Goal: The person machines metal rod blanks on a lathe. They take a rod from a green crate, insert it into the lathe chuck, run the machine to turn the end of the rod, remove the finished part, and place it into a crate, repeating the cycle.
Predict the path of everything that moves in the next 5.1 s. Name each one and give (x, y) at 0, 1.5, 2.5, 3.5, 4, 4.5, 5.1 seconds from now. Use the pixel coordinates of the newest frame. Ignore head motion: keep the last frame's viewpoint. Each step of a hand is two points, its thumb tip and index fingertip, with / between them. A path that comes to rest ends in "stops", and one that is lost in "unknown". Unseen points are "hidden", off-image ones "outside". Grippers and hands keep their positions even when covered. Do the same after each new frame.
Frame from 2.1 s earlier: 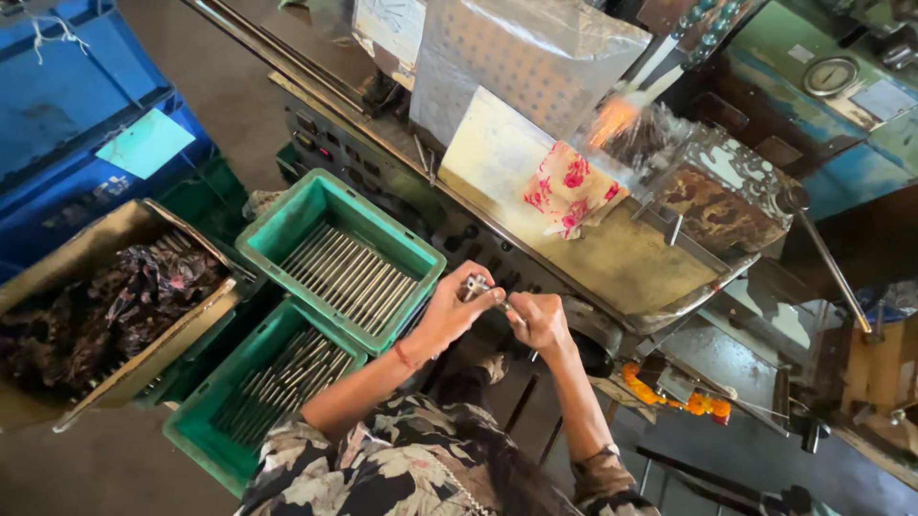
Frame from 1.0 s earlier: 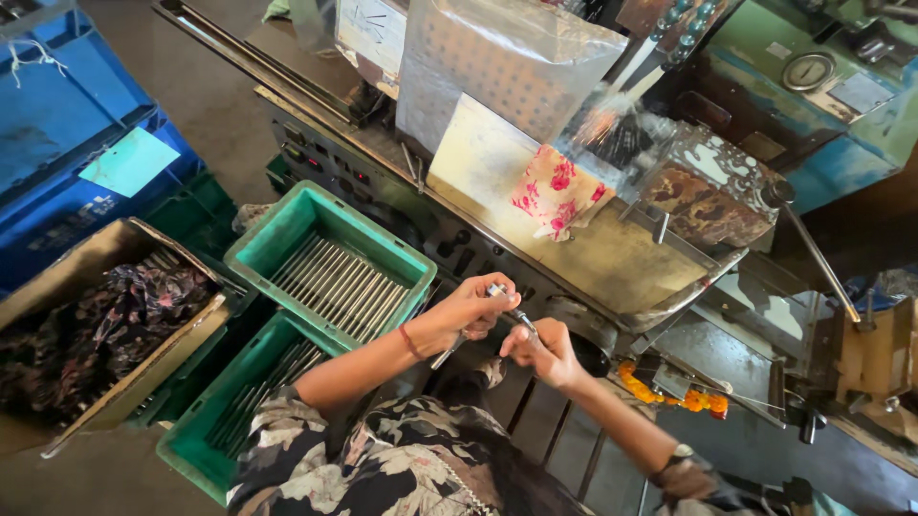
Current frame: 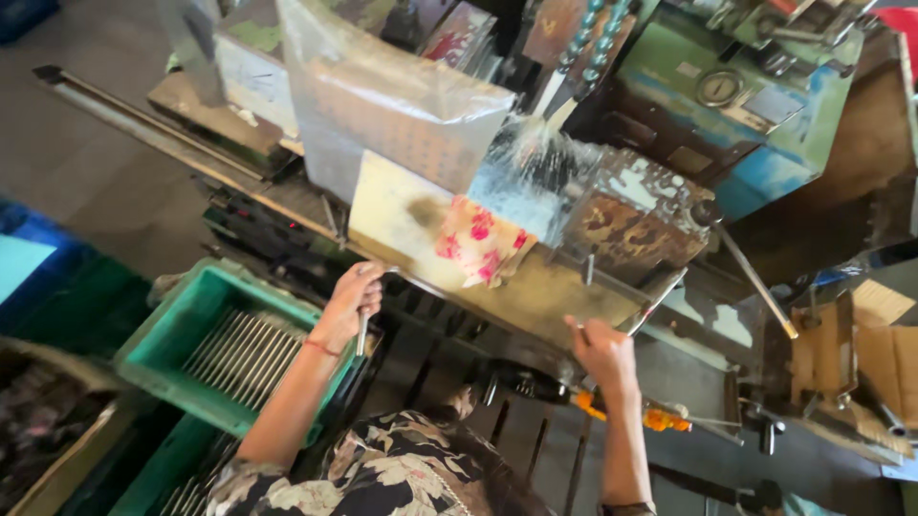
steel rod: (363, 324) (552, 160) (571, 118) (549, 119) (555, 127) (555, 127) hidden
steel rod: hidden hidden (599, 95) (556, 99) (586, 94) (446, 200) (263, 354)
metal ring clamp (lathe dog): (382, 269) hidden (581, 73) (554, 83) (547, 89) (537, 96) hidden
metal ring clamp (lathe dog): hidden hidden (583, 76) (539, 92) (577, 66) (449, 195) (266, 347)
long steel tailstock lever: (755, 280) (755, 250) (759, 242) (754, 242) (753, 261) stops
left hand: (383, 269)/(374, 275) (573, 99)/(569, 98) (603, 81)/(585, 77) (570, 84)/(555, 86) (597, 67)/(593, 74) (468, 196)/(461, 201) (290, 329)/(287, 356)
right hand: (569, 321)/(589, 341) (807, 242)/(798, 270) (817, 240)/(803, 263) (796, 247)/(792, 268) (690, 351)/(669, 350) (665, 362)/(657, 361) (326, 329)/(325, 349)

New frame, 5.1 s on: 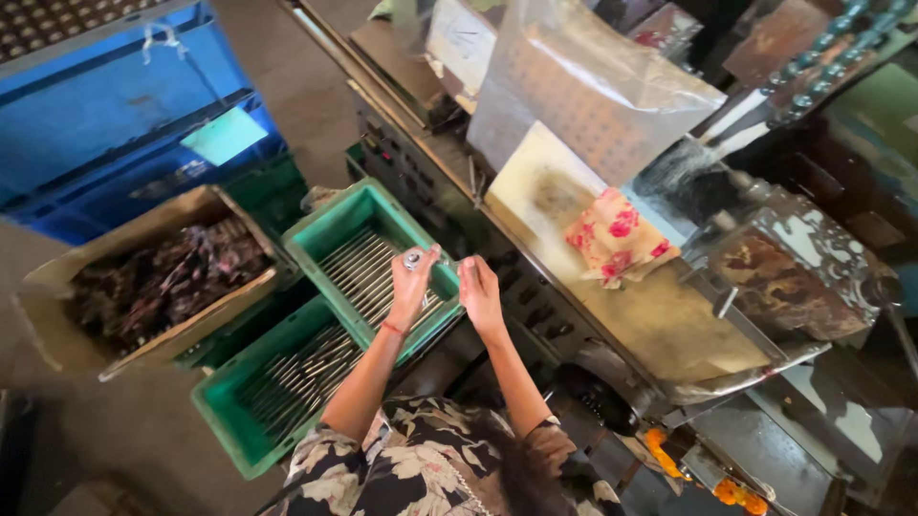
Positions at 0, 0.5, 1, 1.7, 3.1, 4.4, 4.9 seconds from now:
steel rod: (412, 262) (375, 298) (376, 305) (411, 300) hidden hidden hidden
steel rod: hidden hidden hidden hidden (311, 288) (430, 303) (444, 316)
metal ring clamp (lathe dog): (416, 258) (381, 292) (375, 276) (529, 328) (522, 341) (462, 300) (460, 309)
left hand: (439, 249)/(429, 272) (404, 278)/(385, 300) (391, 266)/(395, 282) (425, 299)/(430, 291) (323, 297)/(322, 295) (436, 309)/(437, 301) (465, 319)/(463, 299)
right hand: (470, 260)/(461, 277) (422, 280)/(411, 284) (401, 279)/(401, 272) (548, 347)/(551, 342) (540, 357)/(541, 353) (487, 317)/(487, 307) (498, 329)/(489, 320)

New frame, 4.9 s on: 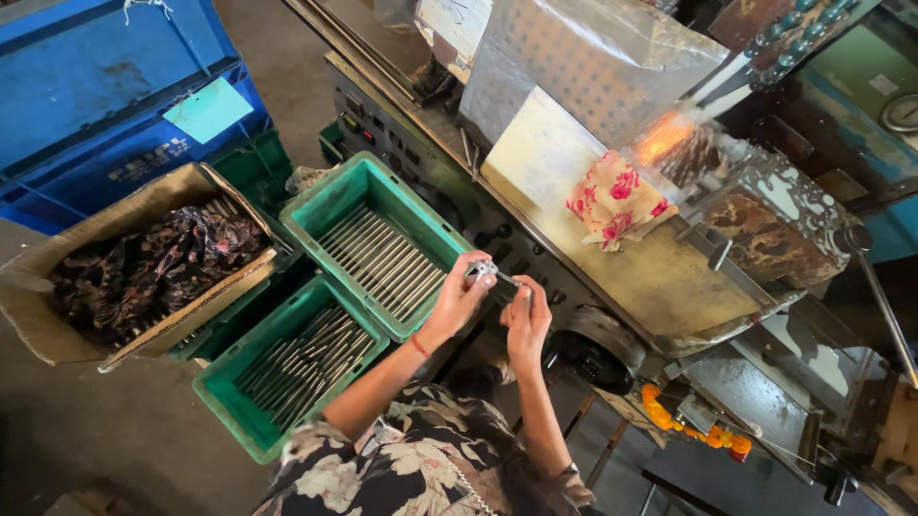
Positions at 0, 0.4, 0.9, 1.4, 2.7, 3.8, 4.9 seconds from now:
steel rod: (472, 278) (478, 281) (492, 287) (496, 306) (609, 244) (698, 141) (734, 110)
metal ring clamp (lathe dog): (486, 271) (493, 278) (508, 283) (541, 279) (701, 195) hidden (763, 64)
long steel tailstock lever: (888, 318) (888, 318) (888, 318) (888, 318) (888, 318) (904, 287) (906, 287)
left hand: (493, 279)/(490, 260) (507, 289)/(499, 272) (530, 291)/(519, 288) (555, 287)/(548, 286) (702, 204)/(693, 205) (749, 88)/(737, 83) (791, 78)/(775, 66)
right hand: (525, 288)/(514, 281) (531, 286)/(521, 301) (532, 308)/(537, 301) (556, 330)/(543, 331) (733, 256)/(747, 273) outside outside

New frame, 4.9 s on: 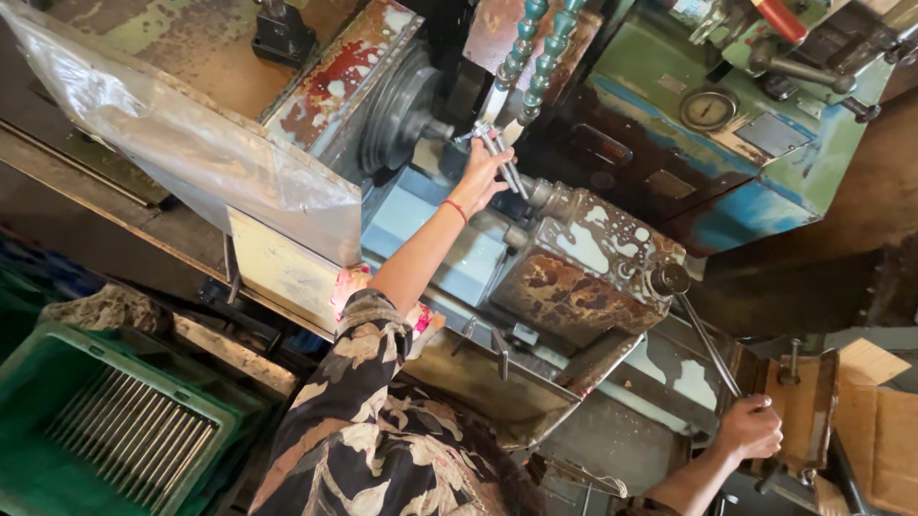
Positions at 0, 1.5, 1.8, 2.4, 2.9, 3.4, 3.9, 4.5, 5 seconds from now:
steel rod: (508, 165) (459, 162) (457, 164) (358, 271) (103, 435) outside outside outside outside
steel rod: (499, 165) (473, 160) (474, 159) (466, 167) (466, 167) hidden hidden hidden hidden
metal ring clamp (lathe dog): (482, 132) (433, 148) (430, 147) (366, 258) (109, 430) outside outside outside outside
metal ring clamp (lathe dog): (475, 138) (443, 145) (443, 142) (392, 183) hidden hidden hidden hidden hidden
long steel tailstock lever: (711, 353) (700, 360) (697, 374) stops
small metal snap gauge: (502, 360) (502, 360) (502, 360) (502, 360) (502, 360) (505, 350) (235, 446) outside outside
left hand: (515, 148)/(499, 130) (469, 140)/(456, 142) (469, 130)/(458, 136) (388, 272)/(379, 284) (131, 417)/(130, 427) outside outside outside outside
right hand: (772, 392)/(755, 408) (733, 408)/(730, 426) (681, 427)/(721, 433) (552, 506)/(544, 505) (244, 445)/(239, 446) (427, 394)/(460, 398) outside outside outside

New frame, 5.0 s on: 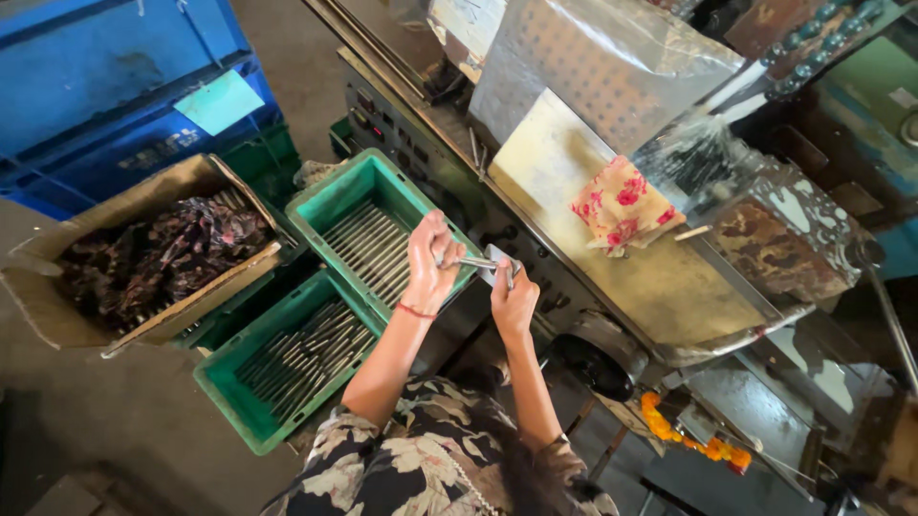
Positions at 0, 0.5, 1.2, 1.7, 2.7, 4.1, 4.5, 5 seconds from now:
steel rod: (472, 261) (500, 262) (460, 230) (449, 248) (426, 222) hidden hidden hidden
steel rod: hidden hidden hidden hidden hidden hidden (273, 363) (440, 277)
metal ring clamp (lathe dog): (438, 255) (469, 254) (466, 228) (456, 246) (432, 207) (516, 307) (520, 299) (482, 271)
small metal snap gauge: (499, 267) (521, 269) (734, 263) (726, 263) stops
left hand: (435, 223)/(431, 232) (473, 225)/(468, 231) (479, 230)/(468, 227) (480, 235)/(462, 250) (444, 218)/(438, 222) (315, 360)/(319, 353) (271, 343)/(270, 343) (446, 292)/(444, 262)
right hand: (503, 263)/(502, 271) (526, 260)/(525, 266) (730, 251)/(740, 260) (502, 245)/(489, 257) (461, 214)/(461, 209) (533, 323)/(536, 317) (538, 314)/(540, 309) (508, 286)/(505, 278)

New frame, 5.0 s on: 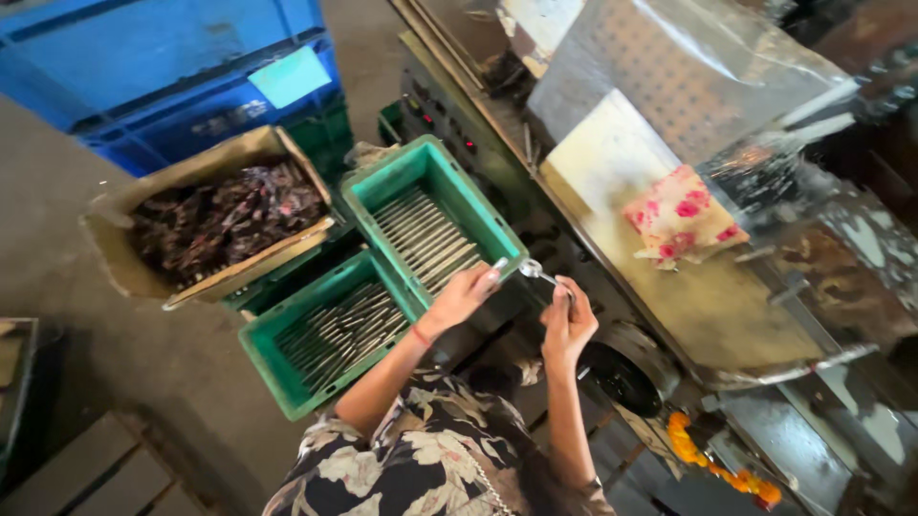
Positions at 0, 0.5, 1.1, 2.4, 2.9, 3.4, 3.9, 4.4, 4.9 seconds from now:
steel rod: hidden hidden hidden (773, 139) (773, 139) (773, 139) (775, 159) (763, 139) (793, 124)
steel rod: (491, 272) (538, 282) (548, 305) (700, 274) (833, 203) (824, 152) (826, 139) (836, 122) (874, 125)
metal ring clamp (lathe dog): (535, 271) (556, 278) (597, 278) (757, 248) (864, 183) (825, 125) (821, 110) (818, 101) hidden
metal ring clamp (lathe dog): hidden hidden hidden hidden (762, 114) (762, 114) (778, 125) (749, 116) (791, 92)
left hand: (496, 287)/(496, 257) (558, 287)/(558, 269) (616, 281)/(605, 280) (792, 250)/(774, 250) (899, 169)/(880, 174) (856, 117)/(842, 109) (858, 113)/(838, 105) (859, 103)/(826, 87) (891, 80)/(872, 78)
right hand: (561, 289)/(558, 280) (589, 302)/(581, 293) (616, 302)/(622, 300) (769, 281)/(741, 303) outside outside outside outside (915, 468)/(872, 450)

